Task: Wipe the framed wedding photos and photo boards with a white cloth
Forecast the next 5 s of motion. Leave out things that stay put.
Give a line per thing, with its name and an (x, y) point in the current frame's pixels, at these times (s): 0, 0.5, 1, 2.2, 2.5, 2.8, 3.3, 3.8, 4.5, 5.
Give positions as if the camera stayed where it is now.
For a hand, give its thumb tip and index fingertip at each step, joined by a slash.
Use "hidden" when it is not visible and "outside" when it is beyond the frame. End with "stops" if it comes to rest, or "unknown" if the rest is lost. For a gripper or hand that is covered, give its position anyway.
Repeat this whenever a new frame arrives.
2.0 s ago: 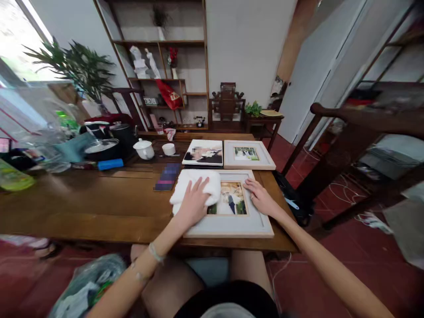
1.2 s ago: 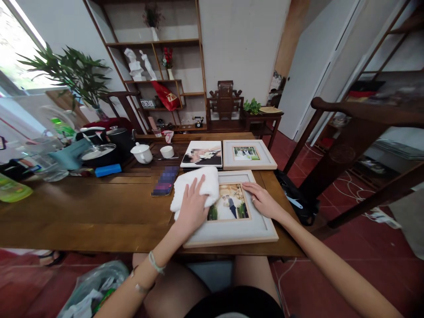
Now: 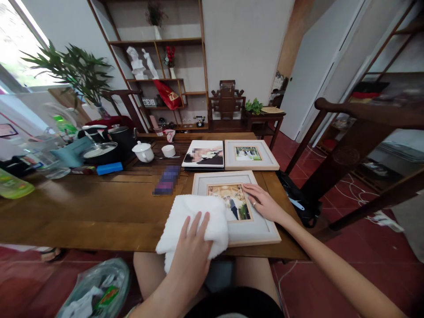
folded white cloth: (194, 228) (198, 177) (196, 223) (203, 182) (214, 214) (219, 229) (230, 179) (220, 210) (198, 194) (183, 159)
left hand: (206, 251)/(209, 241) (205, 189)/(210, 182) (209, 250)/(212, 240) (223, 195)/(219, 188) (228, 243)/(227, 234) (239, 257)/(237, 244) (242, 196)/(244, 190) (239, 230)/(235, 221) (208, 198)/(209, 195) (185, 175)/(196, 162)

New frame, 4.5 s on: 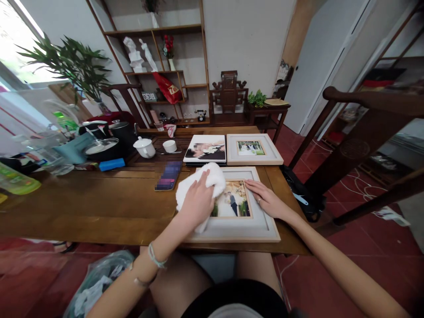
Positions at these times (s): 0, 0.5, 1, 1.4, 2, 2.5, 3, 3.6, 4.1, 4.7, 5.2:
folded white cloth: (200, 190) (184, 155) (198, 175) (195, 213) (196, 197) (195, 186) (196, 216) (202, 177) (206, 238) (221, 179) (217, 231)
left hand: (210, 194)/(212, 191) (187, 171)/(198, 158) (203, 185)/(206, 182) (207, 236)/(209, 228) (204, 220)/(206, 213) (205, 200)/(207, 195) (212, 236)/(212, 228) (223, 187)/(217, 182) (228, 276)/(226, 260) (240, 195)/(239, 187) (233, 255)/(233, 250)

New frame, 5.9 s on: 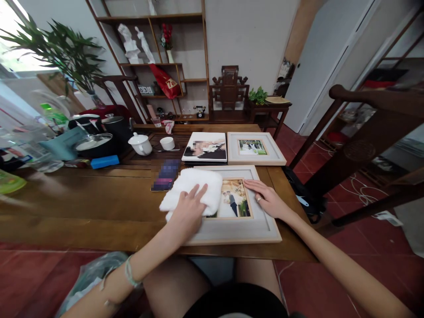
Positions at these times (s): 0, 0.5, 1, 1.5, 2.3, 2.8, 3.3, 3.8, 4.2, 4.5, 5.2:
folded white cloth: (193, 193) (194, 185) (194, 202) (213, 220) (247, 233) (211, 205) (214, 241) (192, 212) (190, 190) (191, 182) (226, 169)
left hand: (196, 212)/(201, 212) (202, 200)/(206, 195) (205, 224)/(210, 216) (235, 240)/(232, 227) (273, 254)/(268, 234) (230, 214)/(230, 206) (232, 266)/(232, 257) (207, 227)/(210, 229) (197, 209)/(203, 207) (195, 201)/(203, 196) (234, 184)/(239, 183)

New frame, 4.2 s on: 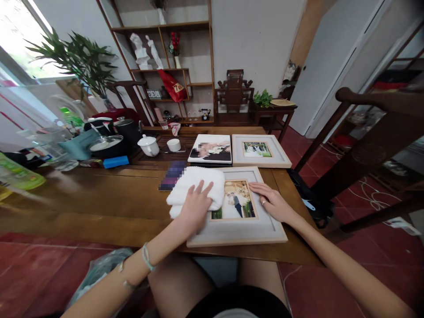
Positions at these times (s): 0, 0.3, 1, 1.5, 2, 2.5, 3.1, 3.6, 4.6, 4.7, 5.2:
folded white cloth: (197, 190) (197, 182) (232, 171) (191, 190) (197, 199) (201, 196) (209, 177) (217, 222) (240, 225) (226, 210) (197, 222)
left hand: (203, 209)/(208, 207) (201, 201)/(209, 196) (239, 185)/(244, 185) (201, 202)/(203, 202) (211, 214)/(212, 207) (212, 219)/(213, 213) (221, 191)/(222, 185) (237, 248)/(237, 235) (258, 244)/(259, 231) (243, 221)/(244, 215) (201, 239)/(212, 236)

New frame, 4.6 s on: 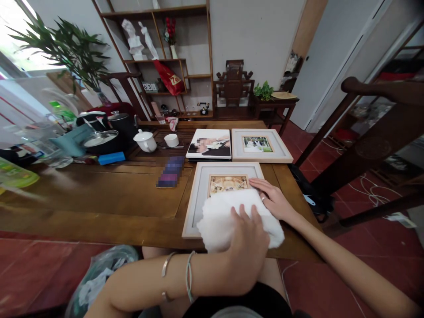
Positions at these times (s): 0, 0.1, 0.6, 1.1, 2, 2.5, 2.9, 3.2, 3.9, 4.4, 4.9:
folded white cloth: (239, 222) (225, 207) (195, 220) (197, 164) (199, 166) (193, 229) (199, 179) (200, 185) (216, 171) (233, 222) (229, 203)
left hand: (258, 241)/(259, 228) (243, 218)/(244, 212) (199, 238)/(211, 234) (196, 175)/(204, 176) (207, 181)/(211, 178) (214, 255)/(212, 245) (211, 194)/(212, 190) (215, 203)/(214, 199) (232, 187)/(231, 182) (254, 245)/(250, 234) (253, 227)/(249, 216)

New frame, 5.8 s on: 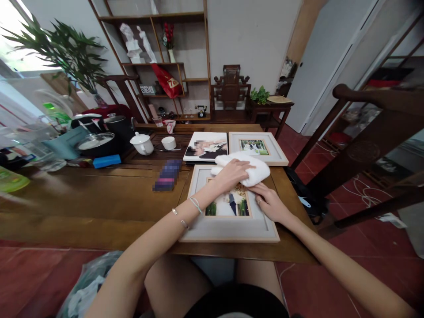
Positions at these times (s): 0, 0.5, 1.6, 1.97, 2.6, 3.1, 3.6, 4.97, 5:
folded white cloth: (241, 170) (202, 171) (187, 228) (193, 170) (196, 227) (202, 179) (203, 231) (207, 179) (207, 177)
left hand: (242, 176)/(247, 176) (209, 179)/(212, 181) (201, 246)/(204, 241) (202, 185)/(204, 180) (216, 252)/(213, 242) (218, 196)/(214, 191) (224, 264)/(223, 246) (223, 195)/(221, 189) (223, 191)/(221, 185)

